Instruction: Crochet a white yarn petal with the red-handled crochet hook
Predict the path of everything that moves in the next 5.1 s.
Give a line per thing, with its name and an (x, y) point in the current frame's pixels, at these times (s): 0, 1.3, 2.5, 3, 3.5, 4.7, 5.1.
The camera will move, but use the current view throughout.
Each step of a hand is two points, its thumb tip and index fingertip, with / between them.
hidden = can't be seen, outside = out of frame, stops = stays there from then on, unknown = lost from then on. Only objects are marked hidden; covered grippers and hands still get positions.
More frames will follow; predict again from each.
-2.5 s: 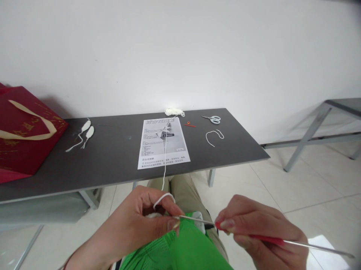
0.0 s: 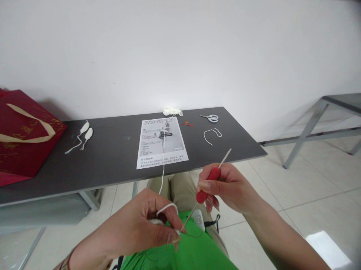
red-handled crochet hook: (209, 184) (196, 193) (192, 192) (192, 191) (192, 188) (193, 203) (203, 192)
white crocheted yarn petal: (168, 228) (168, 220) (170, 213) (170, 212) (171, 222) (175, 209) (172, 226)
left hand: (182, 239)/(185, 239) (183, 224)/(180, 218) (185, 211)/(185, 176) (179, 209)/(181, 177) (182, 207)/(183, 191) (184, 191)/(180, 166) (186, 211)/(191, 178)
right hand: (200, 183)/(201, 191) (195, 185)/(194, 193) (192, 185)/(191, 194) (192, 183)/(190, 189) (193, 181)/(191, 188) (191, 215)/(188, 201) (204, 192)/(200, 191)

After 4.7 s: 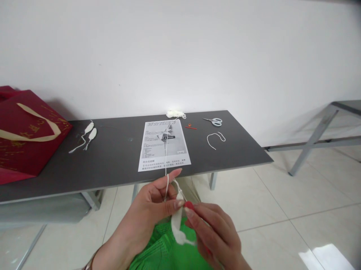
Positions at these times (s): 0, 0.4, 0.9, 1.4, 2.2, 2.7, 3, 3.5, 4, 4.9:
red-handled crochet hook: (195, 212) (206, 200) (216, 208) (223, 206) (221, 208) (216, 236) (211, 199) (228, 202) (243, 216) hidden
white crocheted yarn petal: (177, 218) (173, 236) (184, 228) (179, 232) (174, 237) (179, 236) (170, 244) (169, 253) (171, 256) (173, 251)
left hand: (186, 199)/(182, 171) (188, 221)/(193, 185) (186, 210)/(180, 174) (186, 214)/(184, 176) (187, 216)/(182, 171) (192, 211)/(182, 170) (191, 223)/(190, 178) (188, 237)/(197, 187) (187, 243)/(198, 188) (185, 230)/(201, 185)
right hand: (193, 224)/(190, 211) (208, 201)/(203, 199) (214, 203)/(210, 201) (217, 199)/(214, 203) (219, 203)/(216, 204) (204, 239)/(206, 228) (215, 192)/(208, 197) (231, 196)/(223, 205) (246, 212)/(234, 218) unknown

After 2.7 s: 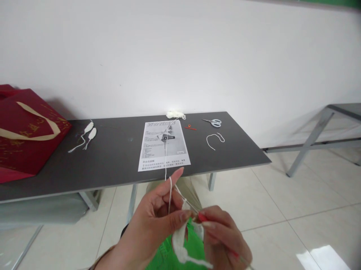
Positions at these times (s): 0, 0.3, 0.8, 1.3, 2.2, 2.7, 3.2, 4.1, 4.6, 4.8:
red-handled crochet hook: (215, 233) (211, 198) (227, 200) (241, 213) hidden hidden (218, 251) (201, 241) (220, 241) (229, 242)
white crocheted yarn petal: (179, 234) (170, 241) (170, 250) (171, 253) (173, 248) (178, 247) (184, 245) (186, 232) (181, 248) (176, 248)
left hand: (192, 209)/(182, 169) (191, 221)/(190, 177) (188, 235)/(197, 186) (187, 240)/(198, 187) (185, 228)/(200, 184) (189, 222)/(191, 177) (189, 215)/(188, 172) (180, 212)/(182, 178) (184, 217)/(192, 189) (182, 216)/(189, 185)
right hand: (203, 237)/(206, 226) (214, 190)/(207, 196) (230, 194)/(222, 203) (245, 209)/(233, 215) unknown

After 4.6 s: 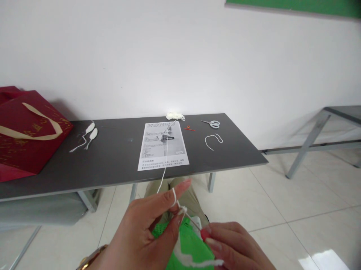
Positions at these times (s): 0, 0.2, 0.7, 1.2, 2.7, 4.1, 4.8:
red-handled crochet hook: (215, 232) (223, 232) (249, 230) (228, 201) (211, 223) (234, 225) (234, 223)
white crocheted yarn petal: (178, 238) (173, 239) (171, 246) (176, 240) (163, 218) (146, 245) (147, 247)
left hand: (182, 210)/(190, 185) (180, 210)/(187, 181) (183, 220)/(195, 217) (182, 220)/(197, 202) (181, 201)/(180, 176) (170, 248)/(190, 219) (169, 258)/(192, 231)

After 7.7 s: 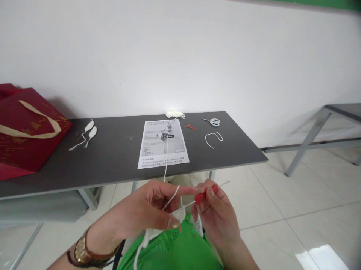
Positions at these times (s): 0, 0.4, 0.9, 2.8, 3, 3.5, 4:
red-handled crochet hook: (206, 194) (220, 201) (237, 212) (227, 250) (222, 244) (225, 238) (203, 237)
white crocheted yarn petal: (163, 226) (160, 236) (162, 241) (166, 240) (168, 243) (174, 241) (175, 236)
left hand: (182, 228)/(194, 193) (183, 236)/(202, 203) (180, 237)/(197, 208) (176, 223)/(195, 197) (178, 225)/(197, 195) (187, 222)/(192, 185) (189, 214)/(182, 178)
right hand: (208, 188)/(203, 194) (222, 197)/(215, 202) (238, 213)/(230, 213) (230, 269)/(219, 250) (225, 251)/(216, 244) (222, 244)/(215, 240) (205, 261)/(196, 249)

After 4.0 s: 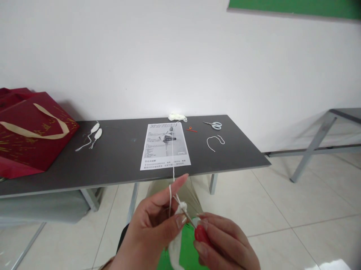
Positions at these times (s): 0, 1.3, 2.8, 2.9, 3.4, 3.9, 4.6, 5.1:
red-handled crochet hook: (203, 237) (247, 240) (208, 198) (209, 198) (212, 202) (189, 221) (211, 206) (218, 208)
white crocheted yarn petal: (176, 234) (159, 241) (164, 211) (164, 212) (167, 210) (165, 206) (161, 208) (156, 214)
left hand: (190, 213)/(184, 178) (172, 240)/(195, 212) (180, 205)/(187, 187) (181, 206)/(186, 186) (181, 202)/(183, 182) (175, 193)/(171, 173) (178, 199)/(178, 190) (176, 212)/(183, 187)
right hand: (205, 261)/(196, 248) (244, 251)/(230, 243) (209, 191)/(203, 194) (208, 191)/(202, 194) (210, 194)/(203, 193) (187, 237)/(184, 224) (210, 206)/(205, 203) (217, 210)/(211, 207)

